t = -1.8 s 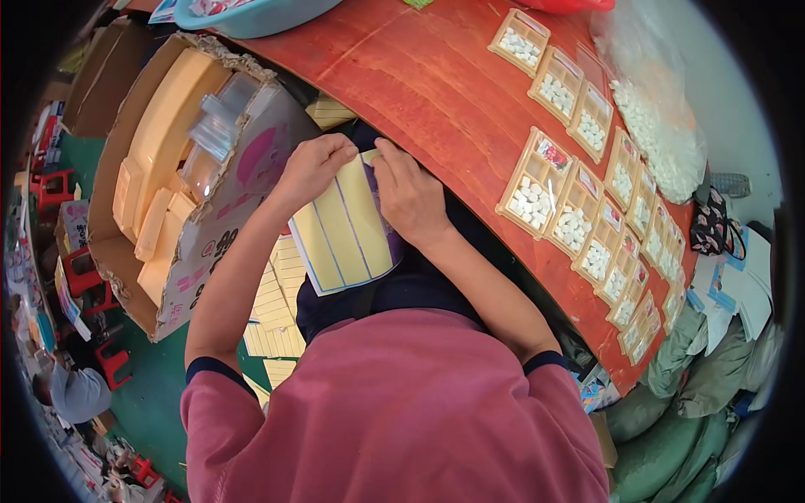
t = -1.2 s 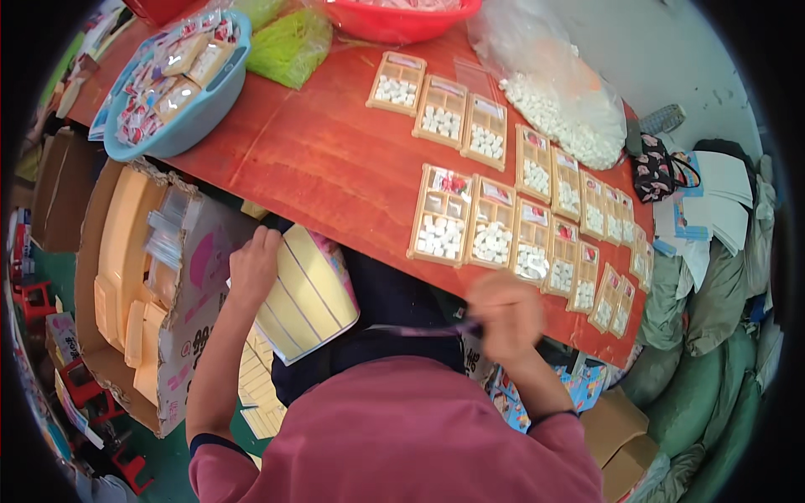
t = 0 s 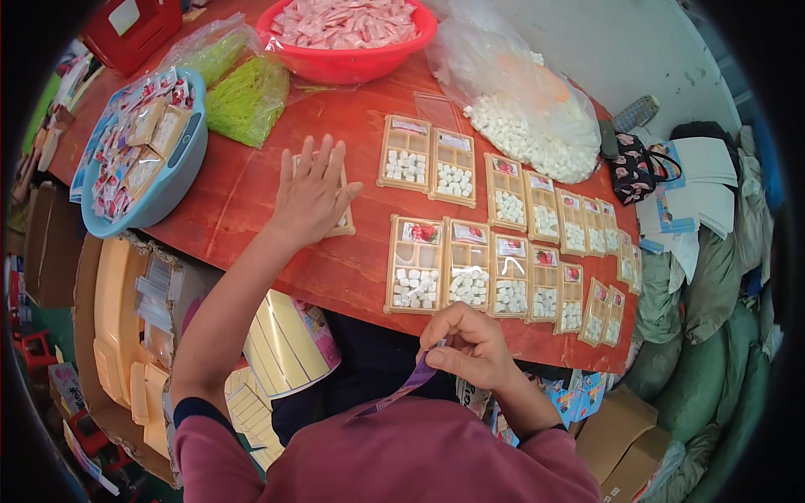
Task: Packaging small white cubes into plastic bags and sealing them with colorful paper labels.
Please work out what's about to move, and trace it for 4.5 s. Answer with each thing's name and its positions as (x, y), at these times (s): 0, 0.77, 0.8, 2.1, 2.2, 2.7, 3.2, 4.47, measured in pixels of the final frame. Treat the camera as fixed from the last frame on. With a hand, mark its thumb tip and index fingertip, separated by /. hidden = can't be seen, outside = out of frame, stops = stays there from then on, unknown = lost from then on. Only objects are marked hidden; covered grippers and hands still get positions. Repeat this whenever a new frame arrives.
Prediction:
purple label strip: (409, 384) (433, 376) (432, 377) (394, 407) (396, 416) (329, 226) (331, 182) (270, 276)
tan tray of white cubes: (324, 197) (329, 205) (329, 205) (321, 200) (322, 199) (301, 208) (301, 208) (242, 307)
clear plastic lid: (436, 111) (425, 100) (423, 95) (320, 197) (321, 197) (298, 208) (298, 208) (239, 310)
left hand: (352, 184)/(336, 143) (422, 78)/(420, 67) (423, 72)/(425, 63) (342, 231)/(337, 183) (336, 231)/(333, 184) (288, 234)/(303, 228) (298, 183)/(293, 169) (239, 287)/(243, 283)
right hand: (429, 356)/(429, 339) (447, 348)/(454, 333) (448, 349)/(454, 334) (420, 376)/(427, 357) (437, 371)/(447, 350) (378, 194)/(392, 179) (364, 174)/(383, 152) (296, 258)/(303, 234)

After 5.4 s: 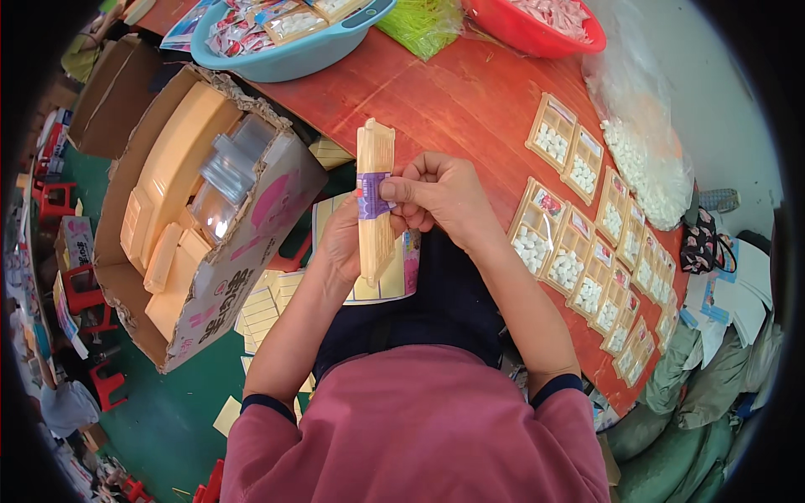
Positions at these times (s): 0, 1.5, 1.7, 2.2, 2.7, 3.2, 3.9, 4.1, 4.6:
yellow label backing sheet: (384, 270) (344, 266) (340, 274) (340, 282) (356, 271) (364, 270) stops
pink label strip: hidden (392, 243) (383, 253) (386, 261) (439, 319) (526, 346) (525, 346) (488, 326) (413, 356)
tan tray of white cubes: (552, 131) (552, 131) (552, 131) (552, 131) (552, 131) (552, 131) (473, 150) (450, 148) (450, 149)
left hand: (368, 180)/(396, 170) (361, 198)/(353, 194) (351, 206)/(346, 205) (352, 207)/(347, 209) (349, 207)/(345, 207) (524, 161)/(543, 128) (491, 167)/(487, 123) (470, 161)/(460, 112) (456, 169)/(458, 130)
right hand: (385, 183)/(399, 183) (390, 246)/(389, 233) (386, 224)/(379, 203) (383, 229)/(375, 209) (460, 339)/(472, 339) (542, 347)/(564, 338) (548, 346)/(566, 332) (534, 297)/(551, 276) (437, 339)/(441, 320)

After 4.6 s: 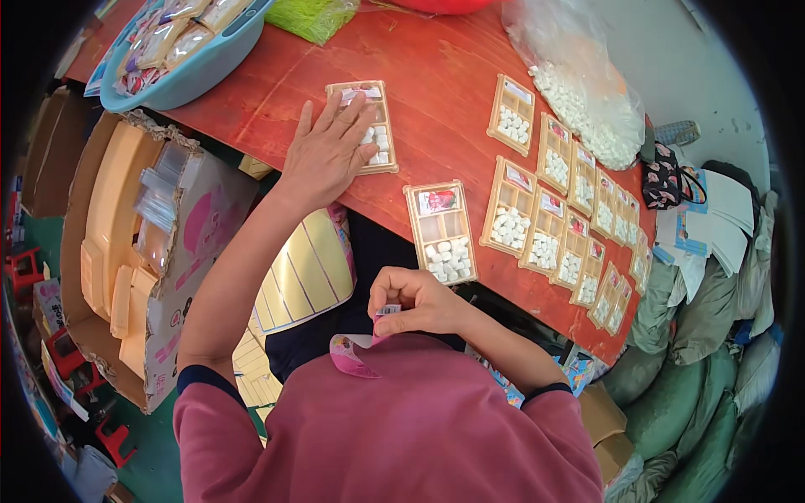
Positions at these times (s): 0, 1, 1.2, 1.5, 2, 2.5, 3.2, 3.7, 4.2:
pink label strip: (356, 348) (366, 119) (366, 112) (356, 119) (305, 173) (302, 172) (307, 172) (287, 177) (279, 180)
tan tray of white cubes: (362, 127) (361, 130) (361, 130) (356, 133) (305, 185) (302, 184) (307, 184) (287, 192) (278, 189)
left hand: (370, 147)/(367, 106) (327, 117)/(328, 122) (328, 104)/(325, 109) (326, 120)/(319, 122) (278, 180)/(278, 182) (265, 176)/(280, 177) (282, 176)/(293, 183) (278, 182)/(295, 182) (272, 175)/(293, 186)
right hand: (377, 327)/(379, 306) (418, 102)/(437, 91) (411, 107)/(434, 87) (396, 112)/(408, 91) (341, 156)/(349, 135) (339, 155)/(351, 133) (342, 155)/(351, 134) (290, 175)/(302, 169) (292, 179)/(305, 183)

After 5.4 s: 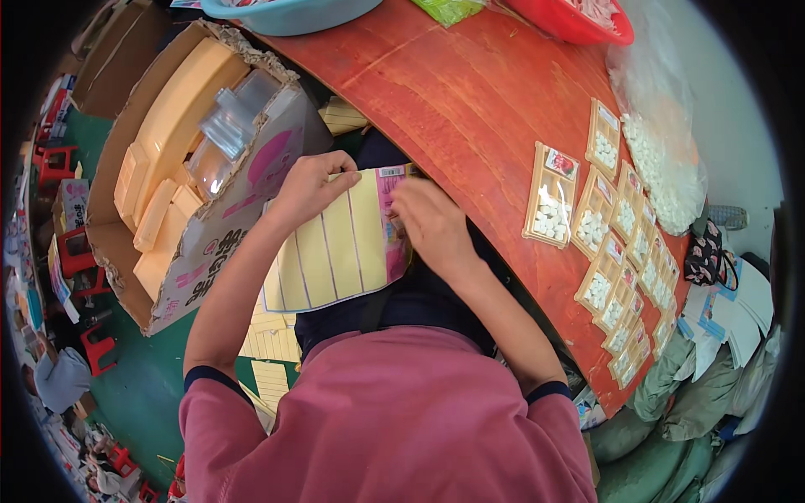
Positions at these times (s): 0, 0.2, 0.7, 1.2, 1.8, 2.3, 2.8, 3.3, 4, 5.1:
yellow label backing sheet: (335, 244) (334, 244) (348, 241) (357, 236) stops
pink label strip: (394, 224) (390, 230) (398, 245) (519, 283) (546, 182) (466, 185) (455, 191) (456, 201) (427, 177) (404, 164)
tan tray of white cubes: (552, 194) (552, 194) (552, 194) (552, 194) (552, 194) (471, 197) (454, 204) (457, 214) (430, 198) (412, 182)
left hand: (357, 175)/(348, 173) (353, 175)/(345, 176) (355, 174)/(349, 174) (473, 204)/(489, 196) (522, 166)/(512, 150) (428, 172)/(415, 167) (421, 179)/(420, 184) (437, 194)/(434, 202) (422, 180)/(432, 188) (414, 159)/(438, 188)
right hand: (396, 207)/(396, 195) (390, 190)/(383, 164) (414, 240)/(418, 229) (583, 258)/(593, 255) (579, 181)/(594, 179) (506, 178)/(522, 172) (492, 186)/(506, 178) (494, 185)/(507, 176) (432, 167)/(442, 171) (418, 158)/(443, 156)

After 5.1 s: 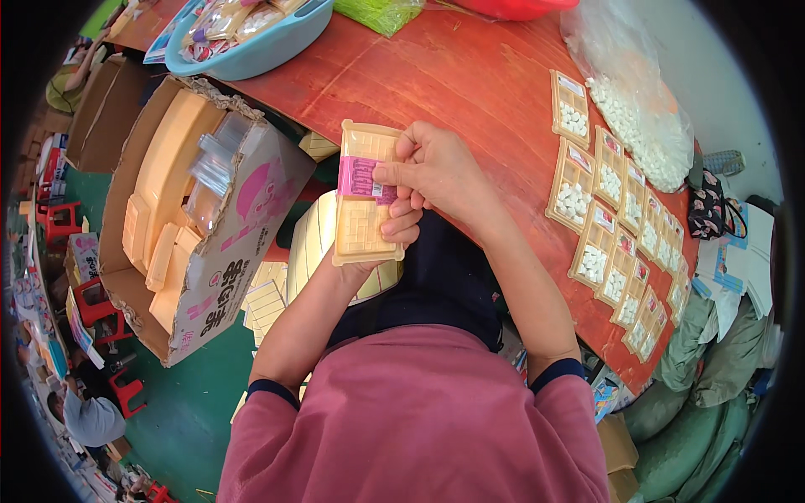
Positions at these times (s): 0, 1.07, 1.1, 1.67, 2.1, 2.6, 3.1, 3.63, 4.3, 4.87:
yellow label backing sheet: (327, 245) (327, 245) (327, 245) (336, 261) (332, 263) (329, 263) (335, 274) (338, 272) (354, 239) (367, 264)
yellow label strip: hidden hidden hidden (379, 220) (374, 239) (372, 237) (378, 238) (380, 241) (424, 281) (567, 235)
tan tray of white cubes: (370, 192) outside outside hidden hidden hidden hidden hidden hidden hidden
left hand: (375, 170)/(400, 193) outside outside (359, 194)/(352, 189) (341, 187)/(340, 189) (341, 191)/(342, 194) (361, 201)/(357, 201) (354, 204)/(359, 203) (354, 182)/(342, 182) (448, 198)/(472, 183)
right hand: (375, 169)/(400, 163) (406, 188)/(411, 194) (408, 190)/(413, 195) (384, 232)/(379, 220) (373, 203)/(355, 179) (369, 211)/(366, 196) (375, 203)/(375, 206) (395, 213)/(389, 210) (477, 291)/(481, 292) (621, 180)/(615, 182)

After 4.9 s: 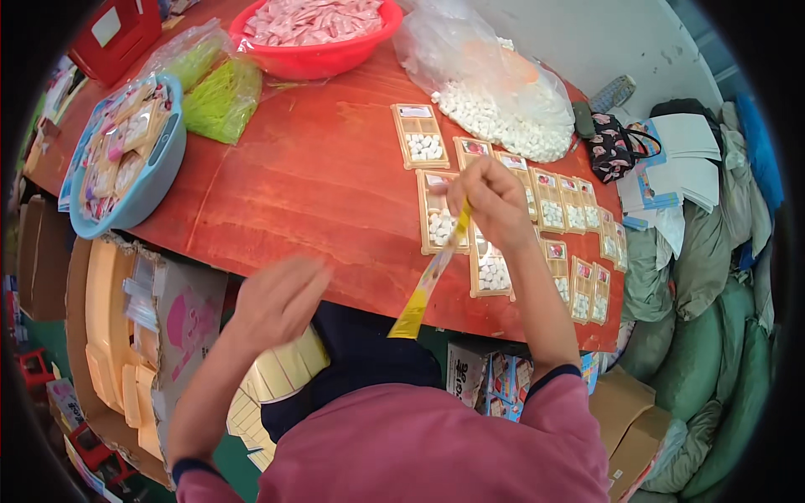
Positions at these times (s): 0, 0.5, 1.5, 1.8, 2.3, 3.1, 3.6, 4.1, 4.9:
yellow label strip: (433, 270) (433, 350) (316, 250) (318, 249) (290, 282) (290, 283) (297, 280) (290, 281) (289, 288)
tan tray of white cubes: (420, 136) (395, 144) (316, 270) (316, 270) (286, 297) (287, 295) (294, 292) (288, 295) (290, 304)
left hand: (317, 282)/(328, 263) (402, 141)/(405, 122) (285, 270)/(281, 254) (286, 260)/(272, 259) (254, 289)/(259, 290) (248, 280)/(257, 281) (264, 278)/(269, 277) (249, 280)/(265, 280) (251, 286)/(259, 290)
right hand: (466, 191)/(465, 195) (493, 293)/(489, 290) (352, 220)/(365, 209) (346, 230)/(365, 212) (315, 267)/(331, 247) (318, 262)/(332, 249) (321, 261)/(332, 249) (316, 261)/(326, 246) (315, 262)/(326, 248)

